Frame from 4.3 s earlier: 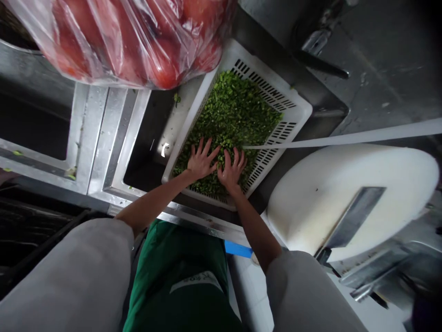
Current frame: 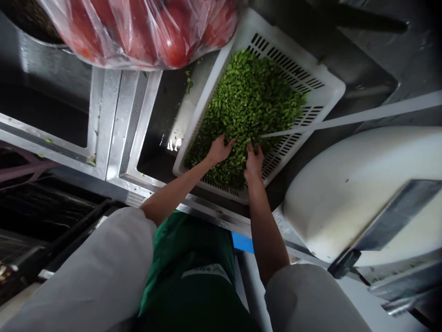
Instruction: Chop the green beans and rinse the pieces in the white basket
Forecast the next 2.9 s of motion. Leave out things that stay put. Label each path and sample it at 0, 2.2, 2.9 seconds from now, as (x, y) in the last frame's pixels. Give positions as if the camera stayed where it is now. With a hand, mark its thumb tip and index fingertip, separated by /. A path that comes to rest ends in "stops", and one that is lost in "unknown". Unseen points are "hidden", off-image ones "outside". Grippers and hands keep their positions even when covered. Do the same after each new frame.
left hand: (235, 140)/(231, 137) (230, 142)/(222, 141) (246, 133)/(251, 120)
right hand: (249, 142)/(247, 140) (241, 157)/(245, 159) (248, 134)/(250, 122)

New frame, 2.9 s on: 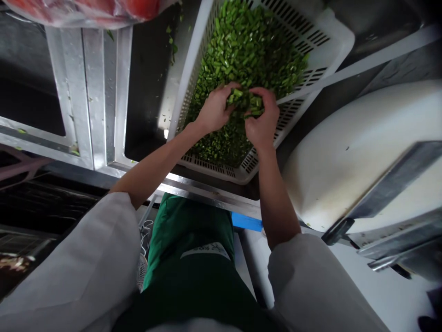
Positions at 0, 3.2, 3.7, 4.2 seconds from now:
left hand: (238, 106)/(244, 91) (242, 90)/(234, 92) (207, 115)/(202, 116) (228, 108)/(226, 111)
right hand: (240, 107)/(242, 94) (273, 76)/(265, 87) (248, 130)/(243, 131) (239, 112)/(231, 115)

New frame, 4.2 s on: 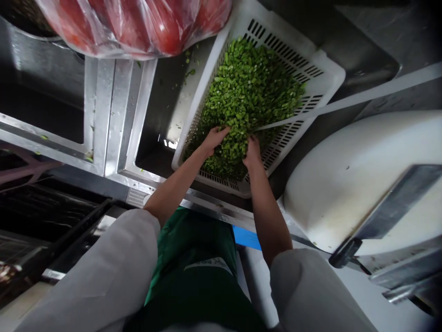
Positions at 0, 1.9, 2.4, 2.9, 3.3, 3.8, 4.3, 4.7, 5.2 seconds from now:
left hand: (234, 125)/(231, 127) (246, 93)/(244, 73) (238, 117)/(235, 119) unknown
right hand: (244, 128)/(236, 131) (254, 96)/(270, 81) unknown

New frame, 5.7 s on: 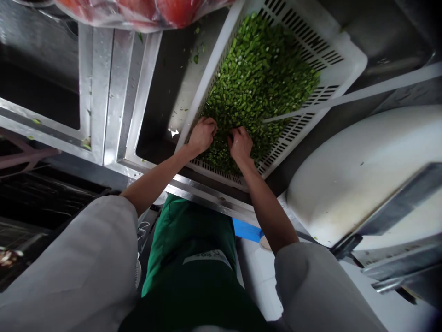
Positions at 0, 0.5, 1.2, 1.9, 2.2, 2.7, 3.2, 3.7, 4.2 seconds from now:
left hand: (212, 130)/(218, 136) (226, 143)/(236, 143) (225, 137)/(229, 135) (222, 128)/(226, 126) (245, 125)/(247, 120) (237, 131)/(239, 132) (231, 132)/(232, 136) (231, 126)/(239, 123) (226, 120)/(230, 121)
right hand: (228, 135)/(227, 133) (231, 137)/(231, 142) (238, 118)/(234, 115) (241, 105)/(239, 108) (246, 117)/(242, 121) (238, 125)/(238, 130) (232, 124)/(236, 134) (239, 118)/(236, 126) (233, 108)/(223, 123)

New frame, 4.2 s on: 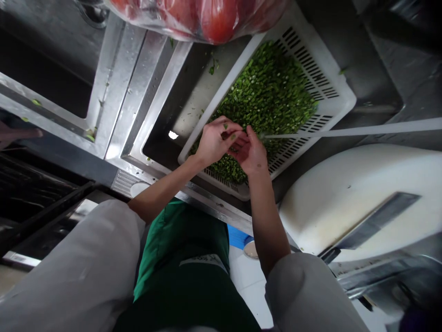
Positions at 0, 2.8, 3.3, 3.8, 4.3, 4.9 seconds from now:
left hand: (239, 131)/(242, 132) (228, 134)/(227, 119) unknown

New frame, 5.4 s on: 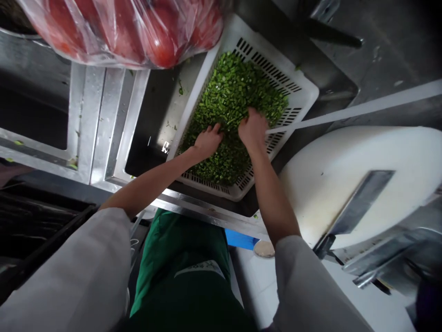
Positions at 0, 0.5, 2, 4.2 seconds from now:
left hand: (220, 144)/(224, 138) (217, 139)/(219, 122) (233, 138)/(234, 117) (160, 133)/(163, 134)
right hand: (239, 115)/(241, 107) (281, 85)/(277, 85) (230, 133)/(229, 132) unknown

